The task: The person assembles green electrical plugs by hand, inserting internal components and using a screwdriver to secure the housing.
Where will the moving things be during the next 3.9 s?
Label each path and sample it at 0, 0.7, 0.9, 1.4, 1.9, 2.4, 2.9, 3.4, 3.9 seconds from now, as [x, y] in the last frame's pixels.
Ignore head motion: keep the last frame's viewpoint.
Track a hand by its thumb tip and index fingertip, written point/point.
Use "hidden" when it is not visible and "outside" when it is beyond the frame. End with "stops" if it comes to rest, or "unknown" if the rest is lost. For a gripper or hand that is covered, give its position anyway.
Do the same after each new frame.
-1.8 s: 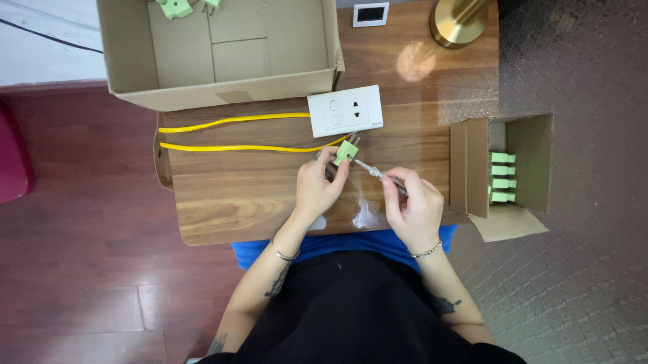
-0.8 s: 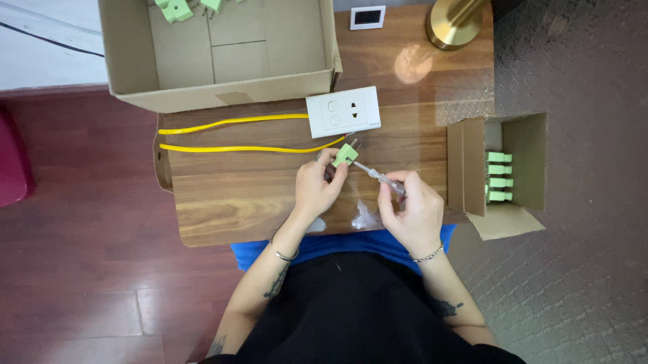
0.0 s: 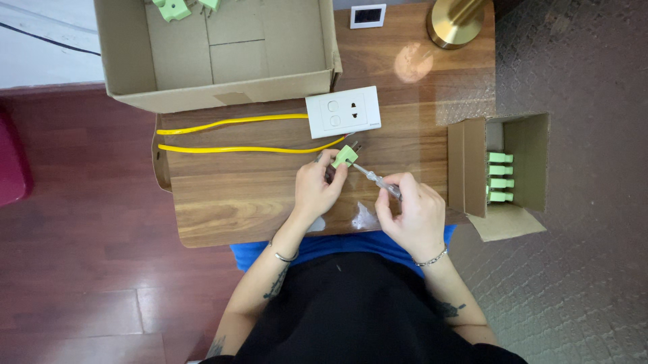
clear-handled screwdriver: [377, 179] [372, 179] [374, 179] [378, 179] [397, 179] [405, 139] [399, 141] [394, 137] [395, 135]
green plug: [345, 157] [344, 158] [344, 158] [346, 156] [346, 154] [346, 158] [355, 165] [508, 172] hidden
left hand: [343, 167]/[344, 159] [342, 167]/[342, 157] [341, 166]/[343, 157] [344, 167]/[345, 156] [343, 163]/[343, 154] [344, 169]/[344, 157] [354, 169]/[355, 163] [496, 182]/[503, 170] [489, 156]/[493, 154]
right hand: [384, 191]/[387, 184] [371, 186]/[384, 184] [370, 184]/[387, 185] [381, 182]/[387, 184] [400, 184]/[408, 185] [406, 150]/[414, 151] [400, 148]/[409, 147] [405, 152]/[414, 143] [418, 145]/[424, 140]

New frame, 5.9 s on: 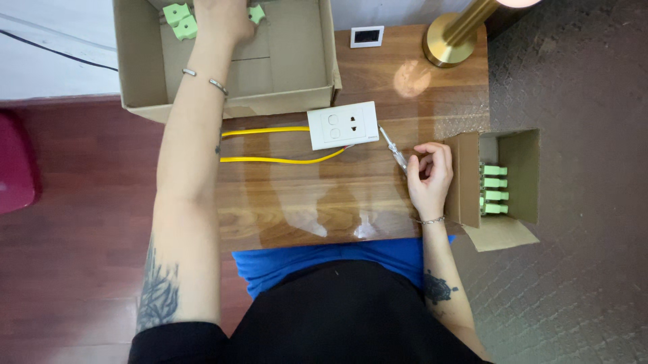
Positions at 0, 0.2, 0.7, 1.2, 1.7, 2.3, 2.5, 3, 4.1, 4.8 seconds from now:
clear-handled screwdriver: [394, 150] [394, 150] [394, 150] [394, 150] [394, 150] [394, 150] [393, 151] [395, 155] [377, 167] [368, 167]
green plug body: hidden hidden [321, 110] [350, 174] stops
right hand: [416, 156]/[416, 152] [415, 157]/[415, 153] [413, 158]/[413, 154] [409, 159]/[411, 153] [408, 160]/[410, 153] [407, 159]/[409, 154] [401, 161]/[404, 155] [395, 163]/[404, 161] [362, 166]/[375, 165] [350, 167]/[365, 166]

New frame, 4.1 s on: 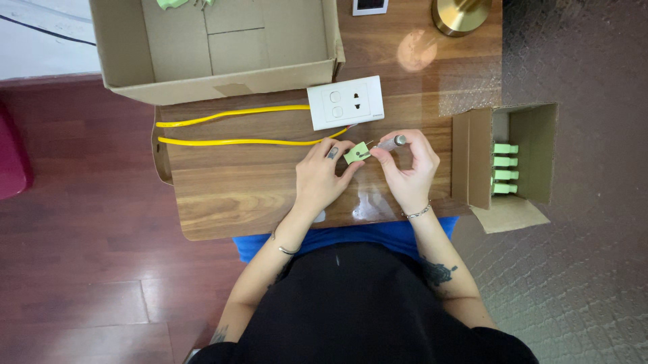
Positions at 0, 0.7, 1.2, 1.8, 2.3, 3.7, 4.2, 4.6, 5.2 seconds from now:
clear-handled screwdriver: [386, 146] [376, 145] [372, 156] [372, 153] [372, 154] [366, 148] [367, 154] [366, 152] [361, 156]
right hand: [371, 145]/[386, 143] [359, 146]/[374, 145] [366, 153]/[360, 154] [361, 157]/[367, 148] [358, 166]/[360, 142] [368, 150]/[351, 143] [351, 163]/[360, 147] [365, 154]/[353, 147] [347, 165]/[356, 151]

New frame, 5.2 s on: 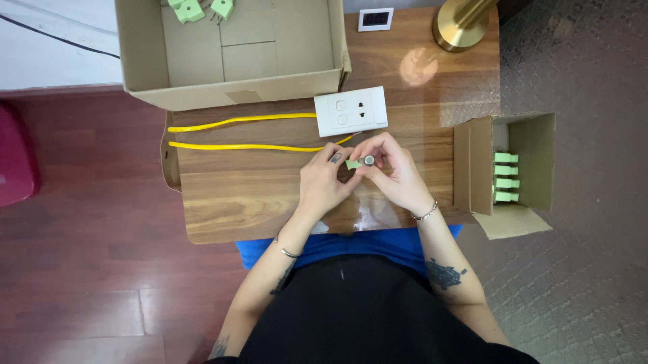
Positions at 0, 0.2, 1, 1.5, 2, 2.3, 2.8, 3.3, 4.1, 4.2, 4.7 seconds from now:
clear-handled screwdriver: [366, 161] [366, 156] [370, 152] [369, 154] [379, 160] [422, 155] [422, 135] [416, 130] stops
left hand: [360, 171]/[355, 156] [360, 171]/[355, 156] [360, 171]/[355, 155] [360, 171]/[355, 155] [360, 170]/[356, 155] [360, 171]/[356, 155] [361, 170]/[355, 155] [361, 169]/[355, 153] [357, 173]/[354, 155] [356, 172]/[353, 154] [354, 183]/[352, 167]
right hand: [352, 169]/[361, 156] [367, 157]/[359, 152] [367, 155]/[357, 148] [358, 162]/[362, 148] [374, 163]/[379, 152] [416, 154]/[428, 148] [422, 148]/[424, 146] [417, 148]/[417, 141] [391, 155]/[386, 151] stops

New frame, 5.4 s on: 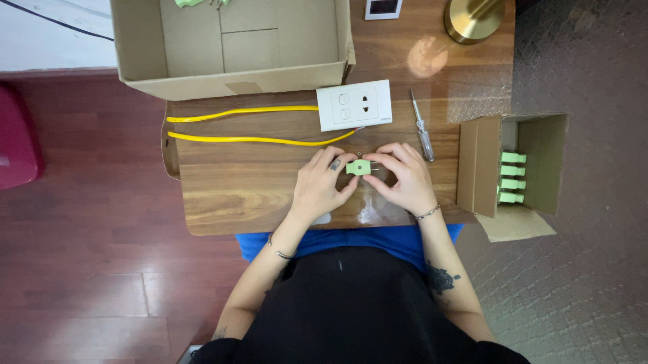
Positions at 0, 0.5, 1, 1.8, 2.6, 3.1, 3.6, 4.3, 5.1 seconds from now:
green plug cover: [358, 167] [359, 167] [359, 167] [370, 154] [370, 150] [367, 152] [366, 153] [377, 141] [380, 142]
right hand: [364, 175]/[366, 158] [364, 175]/[364, 159] [364, 175]/[364, 159] [374, 162]/[377, 145] [379, 155]/[373, 144] [379, 156]/[370, 145] [379, 156]/[369, 148] [386, 151]/[379, 144] [379, 163]/[378, 162]

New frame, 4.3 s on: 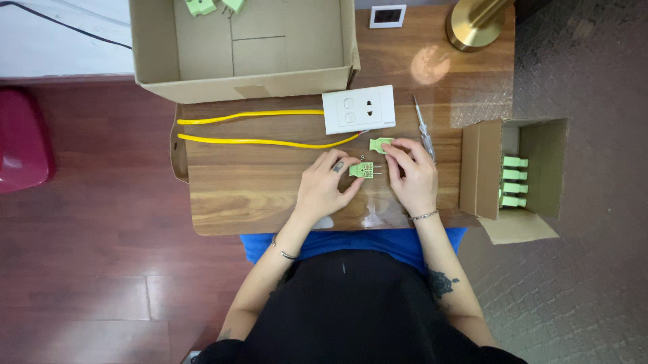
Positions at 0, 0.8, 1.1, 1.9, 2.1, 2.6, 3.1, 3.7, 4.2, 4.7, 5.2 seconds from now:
right hand: [389, 154]/[383, 148] [382, 166]/[381, 165] [381, 166]/[380, 165] [385, 164]/[385, 163] [388, 161]/[388, 162] [389, 161]/[389, 160] [388, 162]/[387, 160] [377, 173]/[377, 171] [383, 167]/[382, 165] [385, 163]/[384, 162] [370, 176]/[371, 163]

